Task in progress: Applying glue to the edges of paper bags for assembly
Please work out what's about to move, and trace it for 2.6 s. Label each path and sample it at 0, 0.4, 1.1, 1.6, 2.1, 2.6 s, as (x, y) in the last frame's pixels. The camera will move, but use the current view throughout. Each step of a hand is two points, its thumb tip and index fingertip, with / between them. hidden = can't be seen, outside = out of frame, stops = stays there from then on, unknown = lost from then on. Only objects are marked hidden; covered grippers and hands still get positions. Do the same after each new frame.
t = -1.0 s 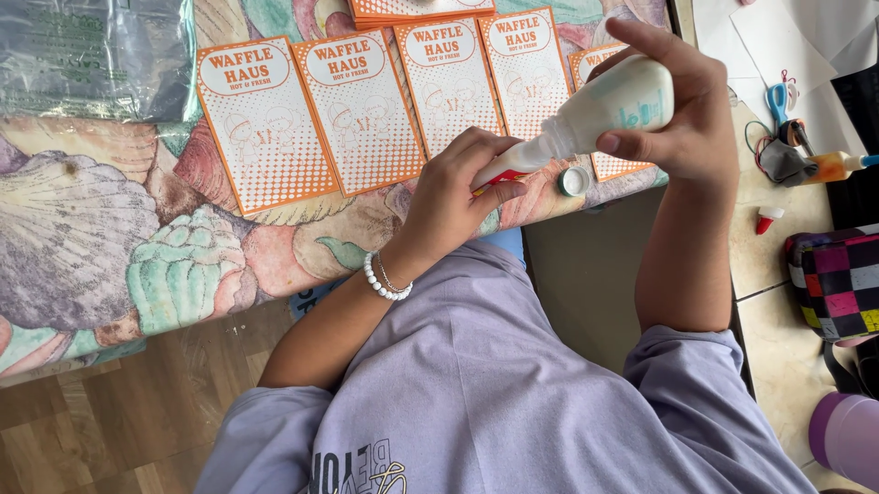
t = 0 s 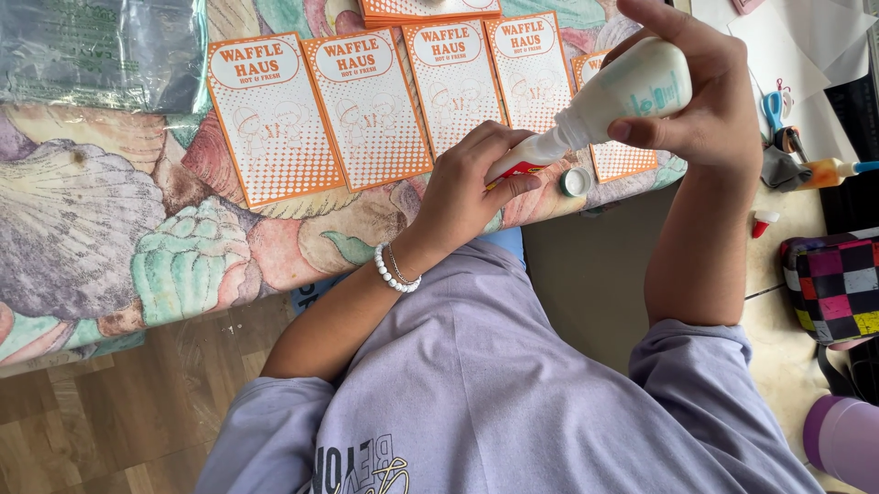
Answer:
large white glue bottle with teal writing: (630, 92) (632, 93) (616, 116) (625, 122) (636, 129) (629, 133)
left hand: (542, 178)/(531, 141) (541, 179)/(533, 138) (534, 178)/(527, 141) (539, 178)/(536, 142) (548, 183)/(549, 145) (545, 189)/(555, 146)
right hand: (612, 132)/(623, 5) (610, 136)/(624, 8) (621, 145)/(632, 48) (625, 151)/(642, 56) (640, 167)/(661, 66) (636, 167)/(654, 69)

